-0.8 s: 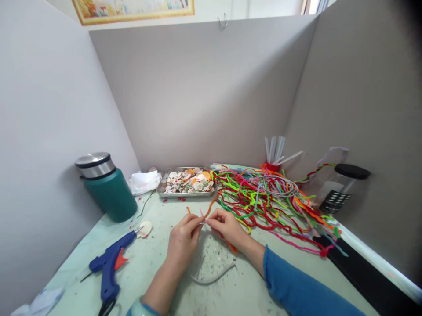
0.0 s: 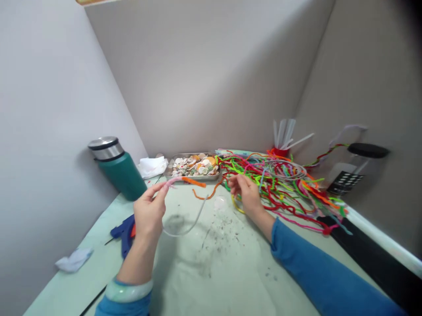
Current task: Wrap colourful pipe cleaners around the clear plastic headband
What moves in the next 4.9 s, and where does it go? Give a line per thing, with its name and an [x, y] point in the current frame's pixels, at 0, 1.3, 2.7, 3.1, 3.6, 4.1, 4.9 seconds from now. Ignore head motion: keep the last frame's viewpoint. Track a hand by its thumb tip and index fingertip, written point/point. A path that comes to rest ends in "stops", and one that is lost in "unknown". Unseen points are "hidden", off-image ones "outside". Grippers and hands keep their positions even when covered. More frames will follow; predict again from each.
clear plastic headband with orange-wrapped end: [165, 219] [163, 240] [197, 245] [197, 245] [195, 243] [192, 239] [199, 249]
pink pipe cleaner: [173, 181] [174, 194] [208, 207] [208, 207] [209, 204] [206, 205] [208, 203]
left hand: [170, 186]/[168, 182] [184, 205]/[185, 198] [208, 208]/[209, 211] [208, 208]/[210, 209] [209, 203]/[208, 212] [207, 199]/[207, 213] [206, 204]/[213, 200]
right hand: [240, 176]/[232, 180] [276, 257]/[274, 267] [209, 204]/[209, 205] [209, 204]/[211, 205] [211, 204]/[210, 206] [208, 206]/[209, 208] [210, 202]/[211, 204]

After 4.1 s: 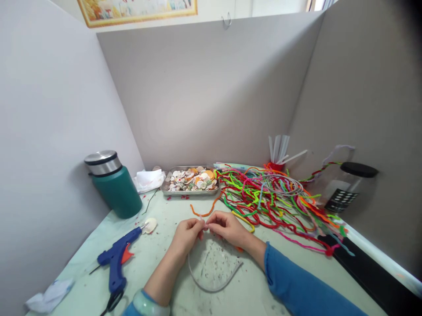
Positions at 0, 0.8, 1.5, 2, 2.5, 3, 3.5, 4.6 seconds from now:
clear plastic headband with orange-wrapped end: [190, 265] [197, 277] [195, 273] [195, 272] [194, 273] [190, 266] [190, 267] [196, 275]
left hand: [206, 218]/[205, 234] [204, 223]/[212, 219] [207, 221]/[209, 227] [205, 229]/[209, 226] [207, 223]/[209, 226] [210, 223]/[209, 231] [204, 216]/[205, 228] [205, 222]/[208, 223]

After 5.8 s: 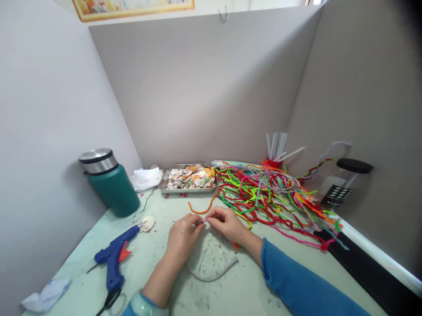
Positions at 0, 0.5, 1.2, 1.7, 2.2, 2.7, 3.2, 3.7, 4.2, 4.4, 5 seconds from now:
clear plastic headband with orange-wrapped end: [193, 272] [193, 272] [185, 260] [184, 263] [194, 268] [197, 273] [194, 276] [195, 278] [193, 279] [193, 272] [203, 245]
pink pipe cleaner: [203, 221] [204, 219] [203, 224] [201, 228] [203, 215] [205, 217] [205, 220] [205, 222] [209, 226] [217, 233] [220, 235]
left hand: [203, 224]/[204, 224] [204, 222]/[205, 221] [204, 222]/[203, 229] [201, 226]/[203, 231] [198, 217]/[200, 215] [200, 220]/[205, 217] [203, 220]/[204, 223] [204, 222]/[204, 224] [208, 224]/[209, 229] [208, 227]/[210, 234] [210, 230]/[210, 237]
right hand: [207, 219]/[206, 222] [207, 219]/[206, 221] [207, 224]/[205, 227] [205, 228]/[203, 230] [208, 215]/[208, 218] [207, 216]/[208, 219] [208, 221]/[207, 223] [207, 222]/[206, 223] [213, 226]/[211, 227] [224, 217]/[220, 218] [285, 182]/[292, 180]

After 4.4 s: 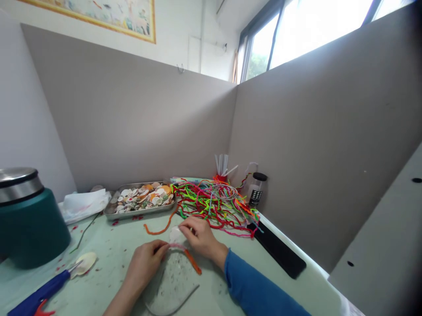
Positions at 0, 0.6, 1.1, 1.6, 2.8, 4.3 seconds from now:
clear plastic headband with orange-wrapped end: [150, 298] [162, 265] [161, 265] [160, 267] [151, 276] [145, 289]
lavender pipe cleaner: [250, 164] [250, 164] [250, 164] [248, 162] [202, 199] [178, 199]
left hand: [168, 244]/[170, 252] [169, 247]/[169, 255] [169, 246]/[170, 254] [169, 247]/[170, 254] [169, 245]/[172, 245] [164, 232]/[169, 237]
right hand: [183, 229]/[180, 231] [229, 192]/[233, 190] [223, 189]/[227, 186] [233, 180]/[239, 177] [194, 203]/[192, 204] [183, 194]/[181, 200]

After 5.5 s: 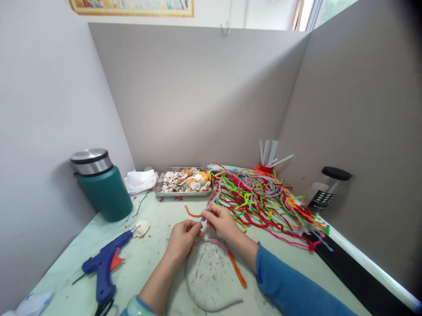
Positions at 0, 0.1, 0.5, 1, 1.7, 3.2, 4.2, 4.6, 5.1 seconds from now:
lavender pipe cleaner: [210, 207] [210, 207] [208, 208] [206, 213] [191, 235] [197, 258] [186, 266] [188, 270] [170, 270]
left hand: [202, 222]/[202, 230] [202, 222]/[201, 230] [204, 222]/[203, 228] [205, 225]/[205, 229] [197, 215]/[203, 219] [206, 222]/[209, 229] [200, 219]/[200, 223] [200, 221]/[201, 230] [204, 223]/[206, 228]
right hand: [203, 212]/[203, 218] [202, 214]/[203, 219] [202, 217]/[203, 223] [205, 211]/[203, 218] [198, 227]/[202, 242] [202, 216]/[199, 221] [204, 214]/[202, 218] [202, 218]/[202, 223] [207, 216]/[203, 219]

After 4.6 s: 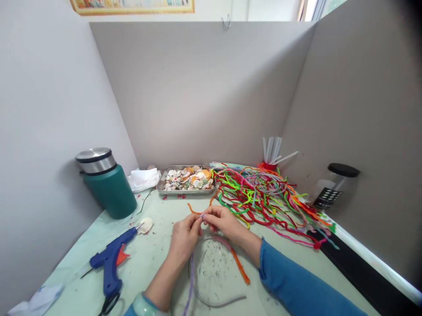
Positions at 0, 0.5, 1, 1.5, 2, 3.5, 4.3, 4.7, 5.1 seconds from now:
lavender pipe cleaner: [192, 266] [173, 266] [167, 262] [178, 261] [194, 262] [198, 259] [192, 258] [190, 254] [190, 255]
left hand: [203, 219]/[204, 227] [207, 220]/[209, 225] [207, 224]/[210, 231] [207, 221]/[210, 225] [209, 222]/[210, 224] [204, 216]/[203, 220] [201, 214]/[200, 219] [202, 215]/[200, 222] [203, 216]/[201, 223]
right hand: [205, 216]/[205, 220] [210, 214]/[206, 217] [210, 216]/[205, 220] [210, 211]/[207, 204] [206, 212]/[208, 218] [208, 215]/[210, 221] [241, 215]/[240, 212] [260, 194]/[254, 193] [263, 213]/[260, 213]

